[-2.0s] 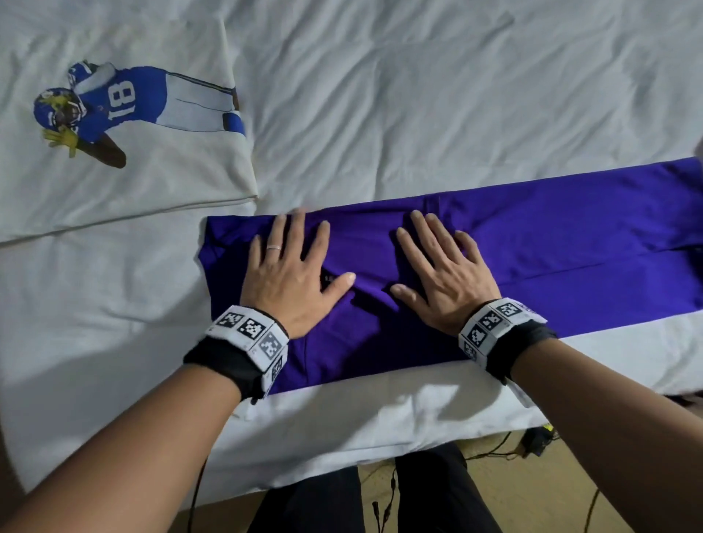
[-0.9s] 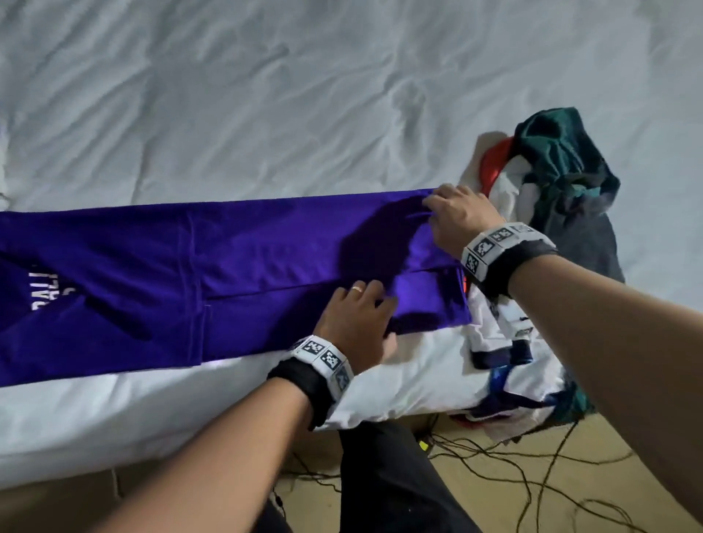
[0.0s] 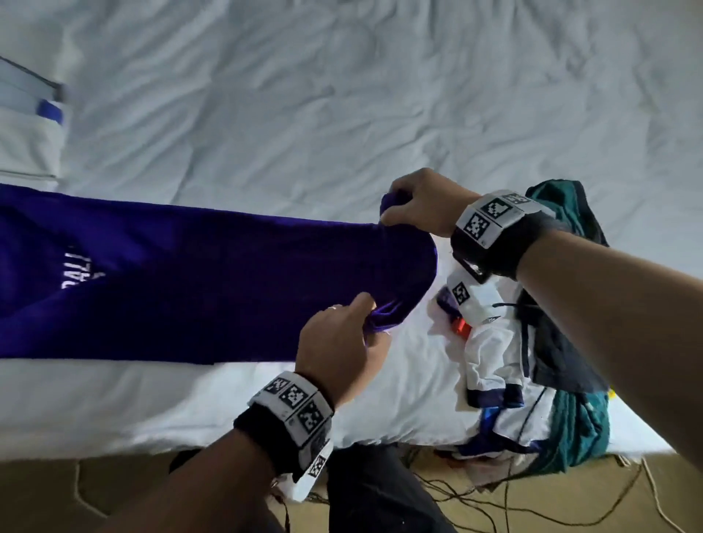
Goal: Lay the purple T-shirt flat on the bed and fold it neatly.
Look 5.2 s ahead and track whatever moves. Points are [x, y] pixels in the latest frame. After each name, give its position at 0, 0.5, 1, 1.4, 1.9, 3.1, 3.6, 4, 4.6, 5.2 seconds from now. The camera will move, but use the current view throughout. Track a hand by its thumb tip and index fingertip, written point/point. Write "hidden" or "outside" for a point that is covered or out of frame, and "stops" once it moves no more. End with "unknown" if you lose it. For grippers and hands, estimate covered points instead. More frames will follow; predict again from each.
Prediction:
purple T-shirt: [176, 284] [90, 287] [49, 309] [56, 276] [113, 277] [40, 242] [50, 285] [78, 336] [110, 329] outside
left hand: [373, 338]/[367, 328] [20, 344]/[12, 361] outside outside [38, 258]/[18, 205] outside outside outside outside outside
right hand: [385, 219]/[391, 218] [79, 202]/[94, 203] outside [52, 211]/[77, 200] [155, 272]/[191, 236] [154, 222]/[166, 205] [163, 326]/[160, 315] [159, 403]/[178, 409] [190, 342]/[213, 330] [1, 178]/[14, 156]

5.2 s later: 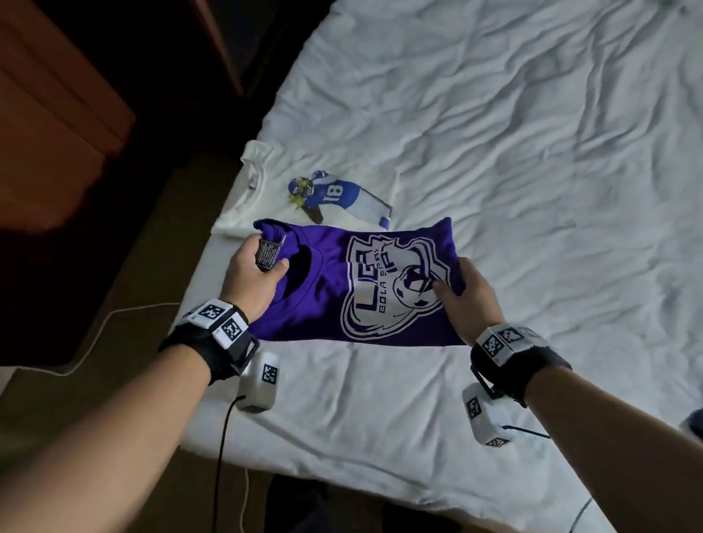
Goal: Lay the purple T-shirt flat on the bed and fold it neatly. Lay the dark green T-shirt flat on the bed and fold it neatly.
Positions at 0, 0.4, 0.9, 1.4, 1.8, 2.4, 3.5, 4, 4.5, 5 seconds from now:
purple T-shirt: [357, 284] [307, 188] [314, 204] [312, 209] [314, 216] [316, 214] [313, 205] stops
left hand: [287, 258]/[281, 251] [241, 155]/[234, 148] [251, 188]/[244, 198] [242, 190]/[239, 192] [247, 213]/[237, 211] [236, 206]/[231, 203] [292, 230]/[283, 199] [349, 237]/[344, 230] outside outside
right hand: [438, 282]/[441, 268] [365, 180]/[370, 172] [371, 211]/[376, 217] [368, 206]/[380, 195] [277, 149]/[274, 146] [262, 160]/[262, 153] [337, 232]/[357, 201] [429, 277]/[438, 275] outside outside

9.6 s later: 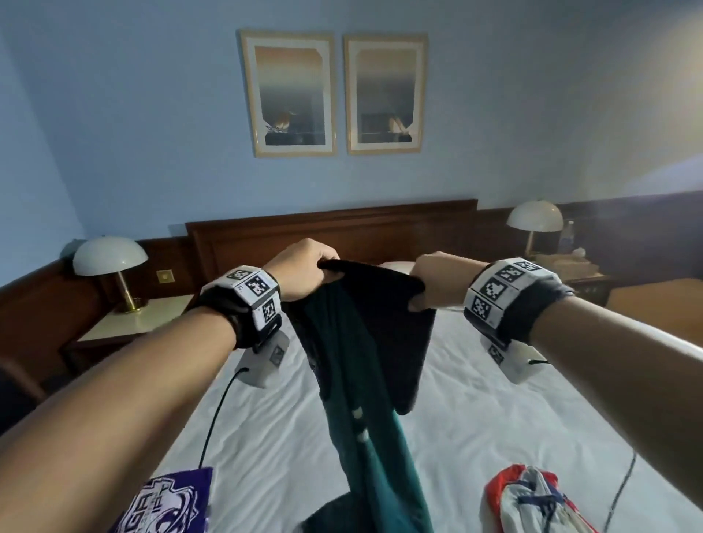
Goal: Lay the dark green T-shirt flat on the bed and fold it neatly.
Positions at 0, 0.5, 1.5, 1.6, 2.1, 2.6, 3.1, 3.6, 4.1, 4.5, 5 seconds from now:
dark green T-shirt with black sleeves: [368, 407] [337, 368] [376, 387] [383, 386] [352, 354] [363, 372] [355, 393] [367, 397] [350, 348] [337, 280] [325, 438]
left hand: [333, 273]/[336, 280] [312, 182]/[326, 183] [337, 288]/[332, 273] [341, 284]/[331, 282] [302, 263]/[289, 263] [300, 295]/[303, 305] [271, 309]/[286, 311] [244, 324]/[247, 325] [249, 295]/[260, 293] [243, 224]/[244, 218] [205, 517]/[217, 506]
right hand: [406, 307]/[419, 300] [374, 270]/[372, 288] [340, 260]/[351, 265] [333, 260]/[347, 263] [385, 285]/[401, 291] [368, 293]/[377, 284] [435, 320]/[447, 325] [449, 312]/[454, 318] [430, 285]/[433, 289] [423, 250]/[423, 250] [430, 458]/[436, 462]

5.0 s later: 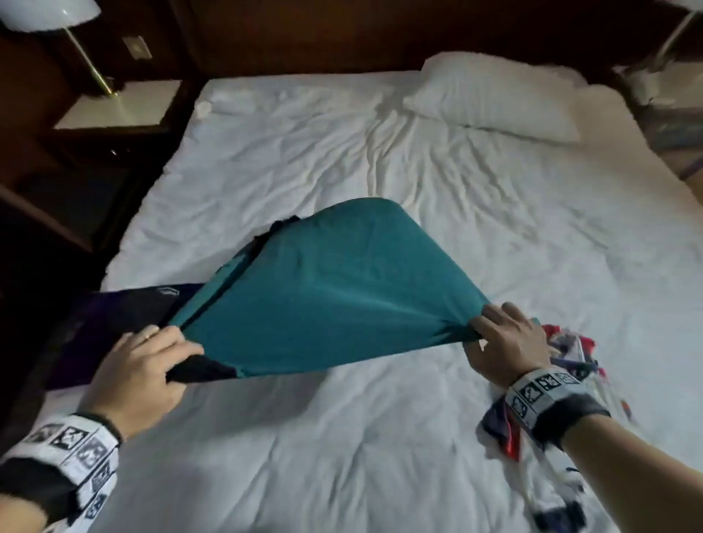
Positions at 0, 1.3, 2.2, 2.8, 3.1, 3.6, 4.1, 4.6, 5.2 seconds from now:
dark green T-shirt with black sleeves: [335, 297] [340, 368] [301, 382] [281, 407] [280, 412] [289, 409] [295, 384] [274, 382] [275, 375]
left hand: [178, 374]/[198, 356] [302, 509]/[310, 495] [185, 488]/[165, 486] outside outside outside [151, 483]/[147, 496] [186, 388]/[190, 392] [193, 393]/[181, 408]
right hand: [473, 336]/[479, 339] [497, 513]/[507, 508] [249, 483]/[265, 517] [248, 532]/outside outside outside [256, 456]/[264, 464] [209, 323]/[212, 324] [224, 324]/[223, 323]

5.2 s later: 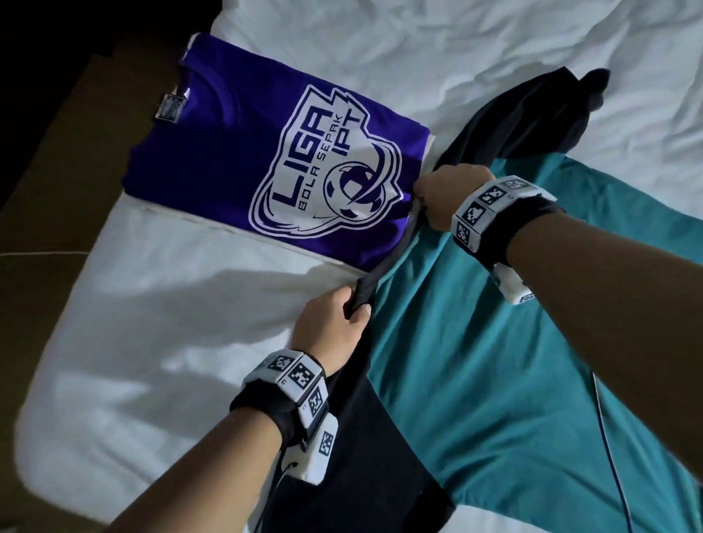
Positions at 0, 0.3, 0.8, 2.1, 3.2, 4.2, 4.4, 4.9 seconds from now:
dark green T-shirt with black sleeves: [538, 357] [532, 351] [515, 346] [562, 367] [598, 361] [574, 329] [574, 328] [567, 341]
left hand: [367, 303]/[347, 319] [337, 290]/[327, 306] [322, 315]/[306, 325] [455, 529]/[463, 492] [610, 441]/[571, 384] [626, 442]/[596, 385] [625, 441]/[593, 384] [626, 443]/[589, 388]
right hand: [433, 209]/[426, 204] [415, 168]/[411, 165] [404, 157]/[396, 152] outside outside outside outside outside

